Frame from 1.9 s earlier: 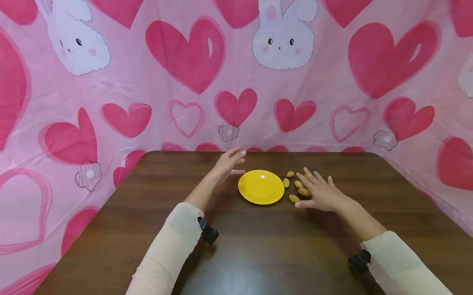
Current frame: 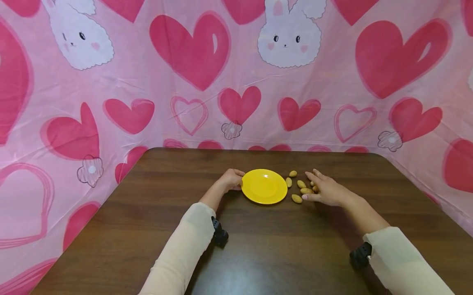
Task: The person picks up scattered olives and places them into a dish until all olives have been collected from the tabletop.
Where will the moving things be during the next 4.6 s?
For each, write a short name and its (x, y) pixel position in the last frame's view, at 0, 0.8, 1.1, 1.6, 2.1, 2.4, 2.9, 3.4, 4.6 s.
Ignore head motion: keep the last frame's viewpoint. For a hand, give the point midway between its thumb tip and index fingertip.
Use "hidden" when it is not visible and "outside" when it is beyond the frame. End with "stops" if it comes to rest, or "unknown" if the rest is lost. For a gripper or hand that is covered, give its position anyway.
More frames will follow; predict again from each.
yellow-green olive: hidden (311, 176) (311, 176) (310, 176) (310, 176) (310, 174) (304, 172) (294, 169) (276, 172)
right hand: (306, 186) (318, 176) (318, 176) (314, 177) (314, 177) (314, 175) (307, 172) (297, 171) (278, 174)

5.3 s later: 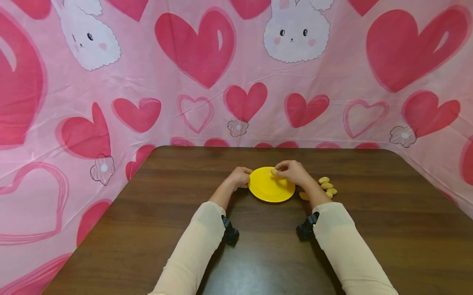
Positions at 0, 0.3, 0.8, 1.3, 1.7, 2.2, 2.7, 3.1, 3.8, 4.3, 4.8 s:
right hand: (276, 173) (272, 174) (269, 177) (270, 178) (272, 176) (282, 170) (296, 164) (302, 165) (303, 170) stops

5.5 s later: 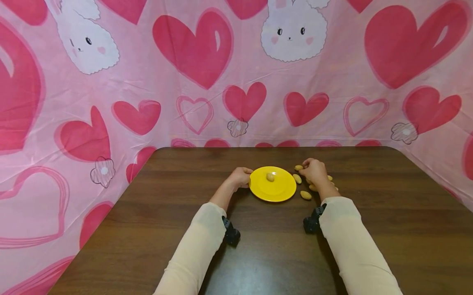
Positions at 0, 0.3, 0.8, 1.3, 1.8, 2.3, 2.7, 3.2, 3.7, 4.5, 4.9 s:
yellow-green olive: (299, 168) (298, 168) (298, 168) (297, 168) (294, 166) (286, 166) (280, 168) (276, 172) stops
right hand: (303, 169) (301, 169) (301, 170) (300, 170) (296, 167) (288, 166) (282, 170) (277, 174) (276, 175) (276, 173) (282, 166)

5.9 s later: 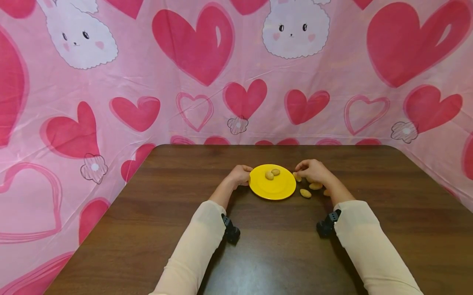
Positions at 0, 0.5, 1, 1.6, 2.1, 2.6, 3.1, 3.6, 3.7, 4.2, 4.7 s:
yellow-green olive: (297, 176) (297, 176) (298, 176) (297, 171) (292, 173) (288, 175) (284, 175) (279, 175) stops
right hand: (297, 173) (298, 177) (298, 177) (298, 171) (294, 172) (290, 173) (285, 175) (281, 176) stops

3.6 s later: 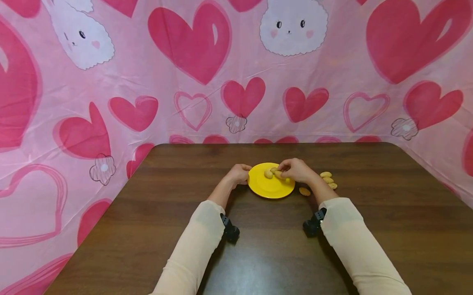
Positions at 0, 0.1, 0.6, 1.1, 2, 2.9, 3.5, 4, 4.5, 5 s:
right hand: (279, 175) (279, 175) (279, 175) (279, 176) (289, 169) (315, 168) (326, 170) (327, 174) stops

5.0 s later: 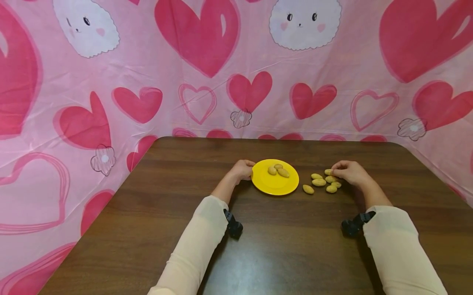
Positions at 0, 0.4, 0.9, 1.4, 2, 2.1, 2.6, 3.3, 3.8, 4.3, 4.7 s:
yellow-green olive: (329, 172) (327, 169) (320, 168) (311, 168) (298, 172) (295, 172) (290, 175) (286, 174) stops
right hand: (334, 173) (331, 170) (324, 168) (315, 168) (300, 171) (298, 172) (292, 175) (286, 174) stops

